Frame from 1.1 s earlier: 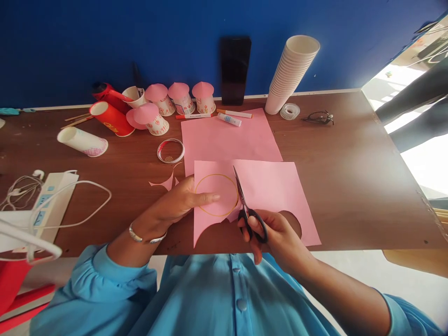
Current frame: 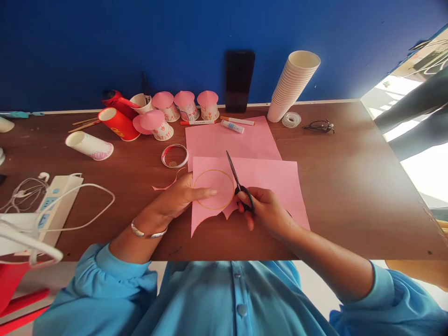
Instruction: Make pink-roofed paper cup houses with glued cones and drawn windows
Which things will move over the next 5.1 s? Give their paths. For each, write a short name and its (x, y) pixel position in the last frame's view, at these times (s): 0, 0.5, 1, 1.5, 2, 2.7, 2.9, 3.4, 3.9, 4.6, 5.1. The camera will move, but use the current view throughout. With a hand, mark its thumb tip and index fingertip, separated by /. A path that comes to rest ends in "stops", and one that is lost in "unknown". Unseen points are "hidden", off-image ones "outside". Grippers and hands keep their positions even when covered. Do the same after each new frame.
black-handled scissors: (239, 187) (250, 165) (250, 172) (242, 184) stops
pink paper piece with drawn circle: (214, 189) (211, 168) (216, 163) (213, 167) (217, 170) stops
left hand: (221, 192)/(226, 180) (219, 169)/(218, 160) (224, 164)/(224, 156) (221, 167)/(225, 156) (224, 170)/(226, 161) (224, 171)/(228, 162) (224, 171)/(227, 162) (224, 171)/(229, 163) (225, 171)/(227, 163) (225, 170)/(226, 165) (224, 170)/(225, 161)
right hand: (235, 189)/(241, 208) (244, 175)/(245, 181) (248, 182)/(246, 190) (241, 192)/(238, 202) (241, 192)/(239, 204) (241, 191)/(241, 205) stops

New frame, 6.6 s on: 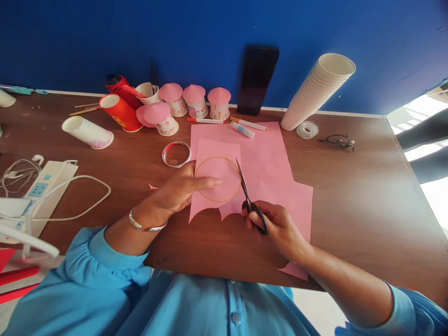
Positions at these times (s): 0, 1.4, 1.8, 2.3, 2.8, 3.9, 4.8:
pink paper piece with drawn circle: (218, 179) (212, 177) (211, 173) hidden hidden (223, 171) (225, 173)
left hand: (226, 181)/(231, 163) (219, 177)/(223, 167) (218, 172)/(220, 166) unknown

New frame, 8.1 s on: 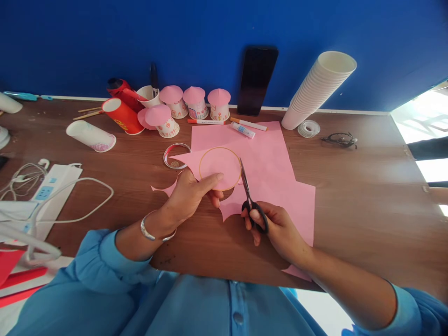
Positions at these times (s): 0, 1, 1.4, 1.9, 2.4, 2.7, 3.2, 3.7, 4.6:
pink paper piece with drawn circle: (220, 169) (227, 178) (228, 178) (228, 178) (226, 176) (224, 174) (224, 173) (221, 171) (219, 169)
left hand: (223, 175)/(220, 190) (232, 187)/(224, 192) (232, 188)/(223, 196) (230, 184)/(223, 199) (227, 182)/(222, 196) (225, 179)/(221, 193) (225, 179)/(220, 193) (222, 176)/(215, 187) (222, 167)/(219, 179)

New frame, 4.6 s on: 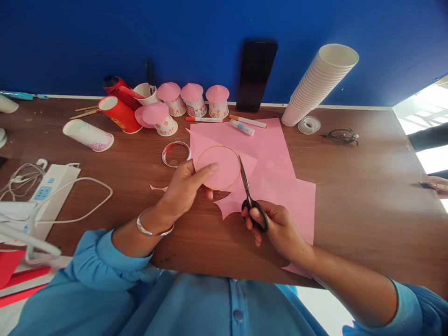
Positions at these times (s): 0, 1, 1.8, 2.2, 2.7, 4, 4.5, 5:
pink paper piece with drawn circle: (218, 167) (218, 179) (216, 176) (215, 175) (213, 173) (218, 179) stops
left hand: (220, 166)/(218, 178) (225, 175)/(221, 180) (224, 172)/(220, 177) (223, 172)/(221, 174) (220, 169)/(217, 171) (226, 177)/(223, 165) (228, 175)/(227, 168) (229, 178)/(227, 174)

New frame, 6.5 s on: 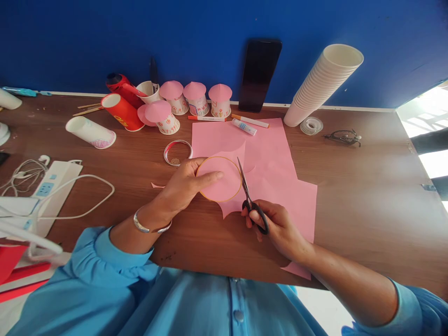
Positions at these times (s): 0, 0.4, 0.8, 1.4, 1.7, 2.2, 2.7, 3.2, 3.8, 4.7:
pink paper piece with drawn circle: (219, 178) (218, 177) (217, 177) (214, 173) (213, 172) (212, 171) (211, 171) (214, 177) (218, 185) (218, 186)
left hand: (227, 175)/(228, 172) (225, 172)/(224, 170) (225, 172)/(226, 166) (223, 169)/(226, 161) (224, 168)/(225, 162) (223, 166)/(222, 162) (223, 166)/(215, 171) (225, 173)/(221, 175) (229, 182)/(230, 178) (229, 184)/(230, 180)

